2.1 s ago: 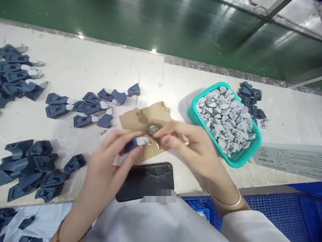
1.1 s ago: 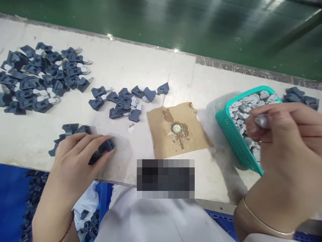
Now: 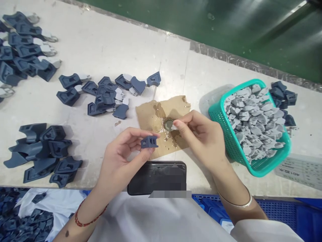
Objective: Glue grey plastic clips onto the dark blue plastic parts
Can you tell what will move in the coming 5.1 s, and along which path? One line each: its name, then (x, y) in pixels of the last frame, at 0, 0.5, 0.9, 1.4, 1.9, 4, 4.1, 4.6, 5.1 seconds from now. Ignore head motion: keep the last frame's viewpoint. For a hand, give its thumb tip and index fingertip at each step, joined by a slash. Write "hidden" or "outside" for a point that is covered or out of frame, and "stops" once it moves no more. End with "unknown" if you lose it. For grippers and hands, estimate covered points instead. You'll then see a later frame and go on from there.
dark blue plastic part: (149, 143) (149, 139) (154, 145) (158, 149) (155, 149) (114, 108) stops
grey plastic clip: (175, 126) (184, 127) (179, 137) (169, 144) (165, 145) hidden hidden hidden hidden
dark blue plastic part: hidden hidden hidden hidden hidden (100, 147) (124, 144) (149, 140) (153, 139)
grey plastic clip: hidden hidden hidden hidden hidden (181, 122) (181, 121) (171, 125) (182, 122)
left hand: (153, 146)/(153, 139) (151, 142)/(161, 134) (157, 146)/(161, 154) (161, 150)/(154, 162) (160, 149)/(154, 161) (117, 144)/(104, 137) (131, 141)/(123, 133) (151, 142)/(146, 138) (152, 139)/(155, 129)
right hand: (174, 122)/(177, 131) (187, 117)/(185, 126) (179, 128)/(176, 134) (169, 139)/(168, 146) (163, 141)/(165, 151) (179, 120)/(180, 118) (177, 119)/(180, 118) (171, 127)/(169, 130) (182, 118)/(184, 118)

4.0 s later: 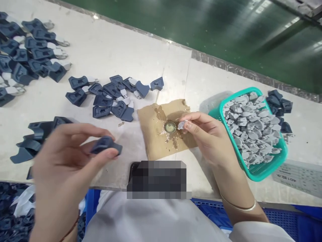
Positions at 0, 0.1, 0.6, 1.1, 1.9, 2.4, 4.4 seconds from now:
dark blue plastic part: (106, 145) (128, 143) (151, 141) (155, 140) (159, 139) (160, 142) hidden
grey plastic clip: (182, 125) (183, 124) (172, 127) (183, 125) (171, 134) (171, 138) hidden
left hand: (122, 143)/(110, 135) (135, 141)/(127, 133) (153, 143)/(148, 139) (155, 140)/(157, 131) (159, 141)/(166, 135) (160, 143)/(167, 137) (52, 127)/(55, 120)
right hand: (181, 122)/(181, 121) (179, 122)/(181, 121) (172, 130)/(171, 132) (184, 121)/(185, 121) (171, 132)/(175, 136) (168, 136)/(173, 141) unknown

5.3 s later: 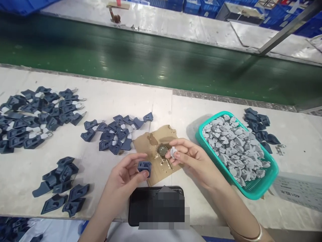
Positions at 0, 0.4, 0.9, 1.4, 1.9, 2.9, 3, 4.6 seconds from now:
dark blue plastic part: (144, 167) (148, 162) (147, 164) (143, 165) (147, 167) (150, 172) (150, 174) hidden
grey plastic clip: (174, 153) (172, 149) (163, 151) (161, 151) (167, 153) (156, 170) (157, 171) hidden
left hand: (149, 167)/(146, 159) (151, 164)/(153, 160) (151, 164)/(154, 157) (146, 167)/(149, 161) (150, 166)/(160, 167) (155, 170)/(149, 183) (156, 172)/(152, 186) (85, 164)/(77, 158)
right hand: (172, 153)/(170, 147) (170, 149)/(167, 146) (165, 151)/(162, 153) (164, 152)/(162, 155) (169, 150)/(166, 153) (158, 166)/(155, 172) (157, 168)/(155, 174) (214, 139)/(214, 138)

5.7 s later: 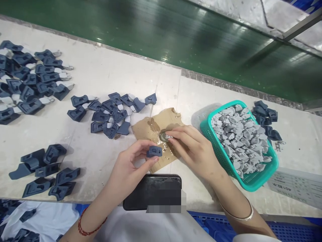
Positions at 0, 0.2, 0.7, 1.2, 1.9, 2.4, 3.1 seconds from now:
dark blue plastic part: (154, 152) (154, 151) (152, 154) (150, 154) (150, 157) (149, 159) (151, 160)
grey plastic clip: (168, 136) (166, 137) (175, 137) (169, 149) (166, 154) (161, 156) (163, 156)
left hand: (158, 155)/(157, 148) (158, 154)/(157, 149) (157, 157)/(149, 147) (153, 155)/(149, 149) (153, 161)/(151, 155) (152, 162)/(151, 157) (152, 163)/(153, 156)
right hand: (170, 140)/(162, 138) (170, 141)/(163, 138) (175, 137)/(173, 134) (172, 152)/(169, 149) (170, 158)/(165, 153) (168, 158)/(162, 160) (165, 162)/(163, 165)

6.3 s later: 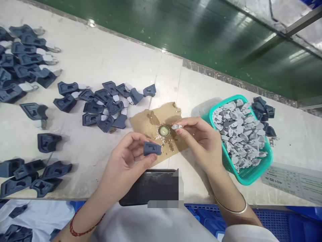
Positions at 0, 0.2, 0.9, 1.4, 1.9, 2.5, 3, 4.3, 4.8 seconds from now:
dark blue plastic part: (152, 149) (149, 148) (150, 149) (148, 149) (150, 148) (153, 152) (153, 151) (63, 102) (63, 102)
grey plastic clip: (176, 127) (173, 130) (167, 132) (167, 132) (178, 134) (164, 148) (160, 148) (76, 96) (76, 96)
left hand: (157, 152)/(149, 145) (156, 151)/(153, 141) (156, 151)/(154, 142) (155, 150)/(155, 148) (150, 151)/(161, 137) (158, 155)/(161, 148) (158, 152)/(160, 150) (59, 125)/(34, 96) (60, 170)/(62, 161)
right hand: (176, 130)/(176, 128) (174, 132)/(175, 131) (168, 135)/(167, 138) (168, 134)/(168, 137) (177, 128)/(182, 136) (161, 143)/(169, 149) (159, 143)/(167, 150) (220, 128)/(217, 117) (227, 123)/(219, 116)

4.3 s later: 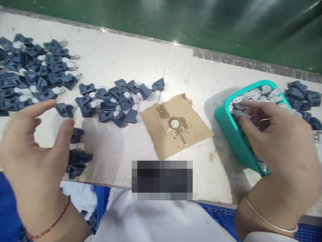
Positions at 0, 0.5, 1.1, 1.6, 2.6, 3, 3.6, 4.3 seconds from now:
dark blue plastic part: (82, 157) (81, 159) (131, 148) (159, 139) (162, 141) (161, 141) (161, 140) (160, 146)
grey plastic clip: hidden (249, 118) (195, 127) (185, 124) (179, 125) (172, 134) (167, 135) (173, 144)
left hand: (81, 119)/(63, 96) (84, 158)/(85, 151) (137, 149)/(134, 142) (164, 144)/(167, 137) (164, 143)/(166, 139) (166, 143)/(167, 140) (165, 144)/(168, 141) (166, 148)/(169, 148)
right hand: (239, 119)/(235, 107) (246, 112)/(236, 104) (195, 121)/(185, 121) (186, 122)/(184, 122) (181, 123)/(179, 124) (173, 131)/(173, 131) (169, 134)/(169, 137) (173, 145)/(180, 154)

